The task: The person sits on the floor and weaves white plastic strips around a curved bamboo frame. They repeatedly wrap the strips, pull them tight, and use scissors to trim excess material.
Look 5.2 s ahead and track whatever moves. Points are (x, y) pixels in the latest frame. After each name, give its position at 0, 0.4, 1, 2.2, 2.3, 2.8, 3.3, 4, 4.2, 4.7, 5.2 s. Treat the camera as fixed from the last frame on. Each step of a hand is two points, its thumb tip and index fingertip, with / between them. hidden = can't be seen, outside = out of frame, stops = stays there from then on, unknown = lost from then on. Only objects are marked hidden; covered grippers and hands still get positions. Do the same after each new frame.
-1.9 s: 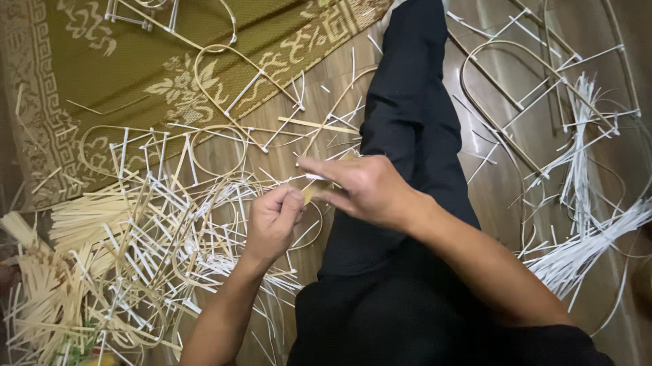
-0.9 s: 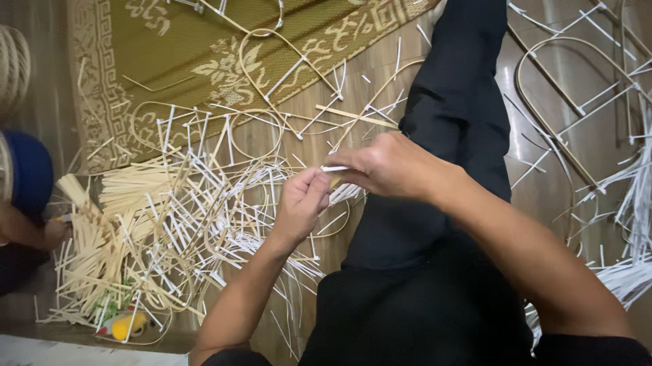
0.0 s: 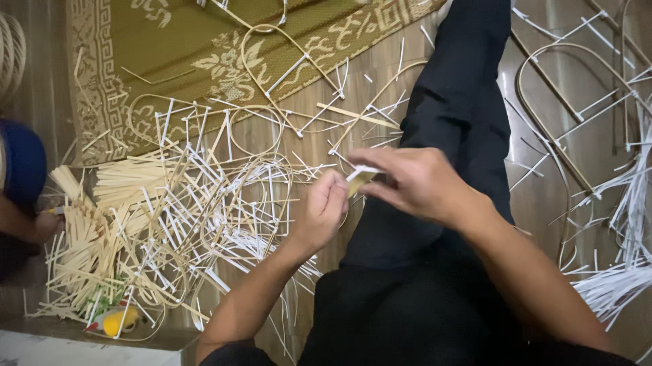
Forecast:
curved bamboo frame: (360, 182) (372, 169) (366, 173) (374, 170) (372, 170) (372, 170) (371, 171) (372, 170) (369, 170) (358, 167) (370, 150)
white plastic strip: (362, 171) (365, 196) (382, 185) (366, 203) (368, 200) (362, 199) (359, 193) (355, 195) (353, 195) (342, 190) (314, 146)
left hand: (344, 183)/(346, 194) (344, 191)/(344, 203) (345, 193)/(348, 207) (349, 191)/(349, 203) (345, 191)/(349, 202) (347, 190)/(349, 202) (339, 184)/(345, 199) (342, 190)/(345, 200) (341, 189)/(342, 201) (327, 185)/(333, 199) (316, 170)/(326, 194)
right hand: (364, 190)/(354, 155) (376, 195)/(351, 176) (384, 200)/(382, 169) (371, 200)/(383, 204) (373, 199)/(387, 204) (367, 211)/(371, 209) (369, 197)/(379, 211) (364, 198)/(374, 207) (363, 197)/(363, 202) (355, 195)/(364, 203) (312, 134)/(302, 137)

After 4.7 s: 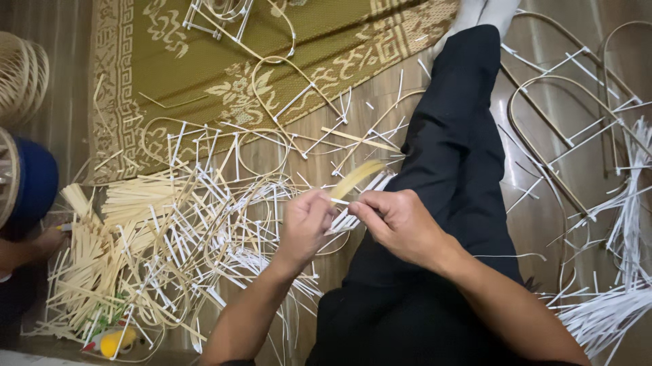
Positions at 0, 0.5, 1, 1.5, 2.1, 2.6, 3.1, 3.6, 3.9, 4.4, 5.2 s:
curved bamboo frame: (357, 182) (368, 164) (356, 140) (369, 175) (376, 159) (373, 165) (376, 171) (329, 137) (354, 143) (368, 164) (353, 161)
white plastic strip: (341, 202) (317, 160) (313, 142) (349, 162) (310, 143) (356, 157) (345, 164) (398, 186) (413, 214) (361, 195) (375, 190)
left hand: (327, 198)/(332, 212) (318, 181)/(326, 204) (315, 157)/(321, 174) (357, 185)/(363, 192) (341, 177)/(347, 191) (343, 176)/(346, 190) (344, 184)/(347, 196) (297, 143)/(301, 157) (329, 162)/(335, 173) (343, 180)/(346, 193) (340, 204)/(350, 203)
right hand: (353, 208)/(361, 216) (316, 148)/(306, 151) (346, 162)/(339, 136) (379, 180)/(378, 153) (334, 179)/(332, 173) (365, 200)/(358, 197) (362, 201)/(355, 199) (484, 192)/(492, 168) (517, 221)/(520, 210) (372, 208)/(369, 217) (365, 227)/(363, 201)

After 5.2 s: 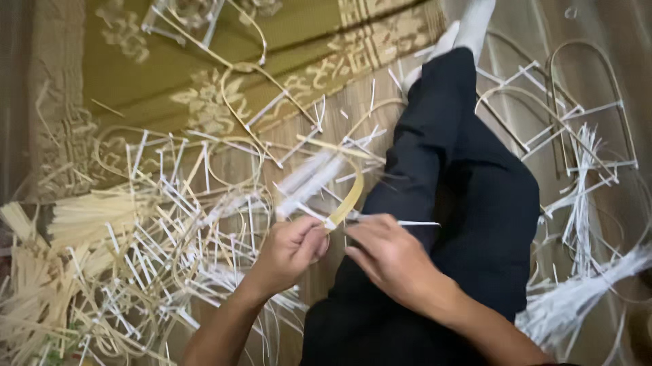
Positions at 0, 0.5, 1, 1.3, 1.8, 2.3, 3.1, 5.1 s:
curved bamboo frame: (331, 186) (314, 175) (294, 155) (341, 188) (294, 160) (348, 186) (354, 196) (347, 184)
white plastic strip: (357, 217) (332, 221) (361, 234) (365, 183) (370, 242) (346, 258) (320, 209) (390, 202)
left hand: (321, 232)/(330, 230) (348, 251)/(340, 257) (336, 223)/(329, 225) (320, 217)/(322, 225) (259, 172)/(263, 181) (331, 213)/(325, 221) (331, 223)/(342, 231) (323, 208)/(322, 216)
right hand: (348, 255)/(345, 229) (335, 241)/(338, 229) (379, 255)/(367, 253) (349, 242)/(345, 238) (404, 320)/(384, 274) (349, 231)/(346, 236) (344, 234)/(340, 214) (419, 233)/(421, 204)

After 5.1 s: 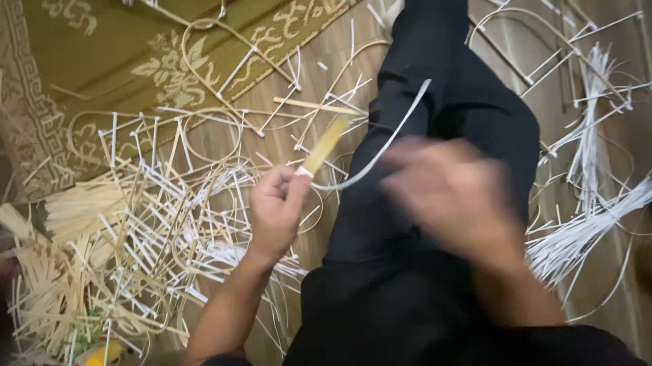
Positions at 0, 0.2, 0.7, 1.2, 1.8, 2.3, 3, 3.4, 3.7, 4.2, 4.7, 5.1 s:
curved bamboo frame: (324, 149) (331, 161) (334, 177) (345, 187) (353, 159) (323, 160) (325, 161) (327, 171) (336, 183) (337, 182) (336, 176) (327, 172)
white plastic strip: (373, 163) (387, 172) (314, 202) (303, 193) (304, 204) (283, 170) (344, 217) (311, 204) (317, 203) (295, 197) (312, 189) (386, 148)
left hand: (301, 179)/(302, 187) (311, 193)/(311, 199) (307, 209)/(313, 215) (317, 216)/(326, 223) (320, 214)/(328, 219) (289, 184)/(296, 191) (294, 188)/(297, 195) (298, 200)/(296, 197) (305, 211)/(306, 213) (305, 212)/(316, 219) (319, 208)/(331, 214) (299, 187)/(309, 191)
right hand: (402, 193)/(400, 162) (319, 220)/(321, 205) (323, 200)/(316, 208) (289, 178)/(281, 174) (309, 212)/(301, 193) (336, 217)/(331, 216) (379, 220)/(372, 188) (324, 210)/(322, 220) (314, 196)/(308, 199) (283, 182)/(275, 176) (327, 207)/(320, 181) (345, 186)/(341, 186)

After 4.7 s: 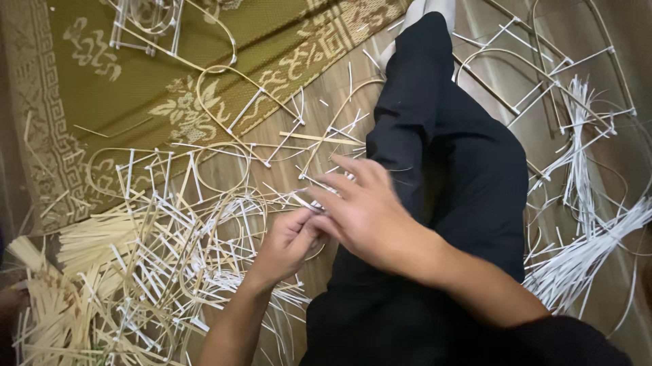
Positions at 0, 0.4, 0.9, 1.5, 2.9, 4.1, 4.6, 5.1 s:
curved bamboo frame: (331, 193) (324, 190) (330, 196) (325, 194) (317, 208) (329, 189) (336, 195) (334, 197)
white plastic strip: (307, 204) (374, 166) (312, 211) (310, 213) (356, 221) (273, 186) (321, 213) (345, 211)
left hand: (316, 224)/(327, 230) (297, 205)/(307, 208) (298, 213)/(306, 216) (318, 211)/(309, 201) (327, 209)/(304, 202) (320, 210)/(314, 200) (315, 214)/(315, 220) (308, 212)/(315, 220)
right hand: (321, 221)/(314, 197) (338, 201)/(335, 202) (348, 216)/(341, 210) (331, 209)/(324, 202) (306, 200)/(308, 192) (317, 226)/(317, 218) (333, 222)/(334, 225) (322, 249)/(318, 251)

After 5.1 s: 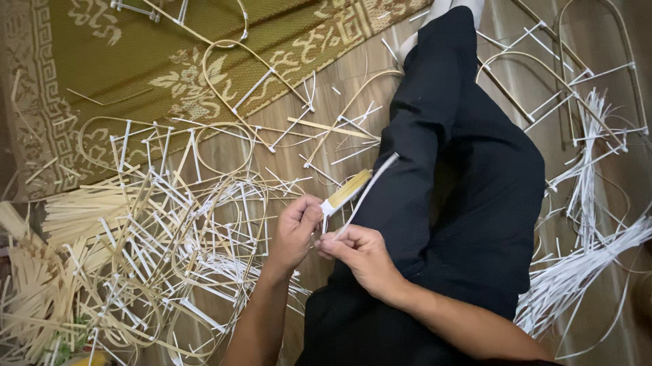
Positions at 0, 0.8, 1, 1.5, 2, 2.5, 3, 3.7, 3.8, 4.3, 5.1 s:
curved bamboo frame: (345, 191) (342, 194) (341, 190) (342, 205) (324, 201) (355, 183) (338, 201) (307, 218) (309, 218) (333, 216) (333, 224)
white plastic strip: (357, 206) (329, 210) (350, 253) (345, 264) (267, 168) (299, 189) (316, 198) (389, 293) (392, 288) (358, 249) (341, 254)
left hand: (318, 204)/(323, 213) (327, 216)/(316, 205) (327, 214)/(316, 206) (331, 218)/(321, 208) (329, 211)/(309, 206) (329, 212)/(314, 204) (325, 209)/(310, 202) (342, 230)/(333, 220) (346, 233)/(337, 221) (327, 231)/(316, 219) (322, 242)/(306, 228)
right hand: (329, 243)/(325, 245) (337, 242)/(335, 234) (364, 253)/(347, 224) (319, 213)/(309, 206) (308, 203)/(294, 172) (335, 228)/(328, 204) (349, 231)/(335, 195) (359, 242)/(359, 199) (359, 247)/(359, 208) (390, 272)/(378, 239) (337, 255)/(338, 247)

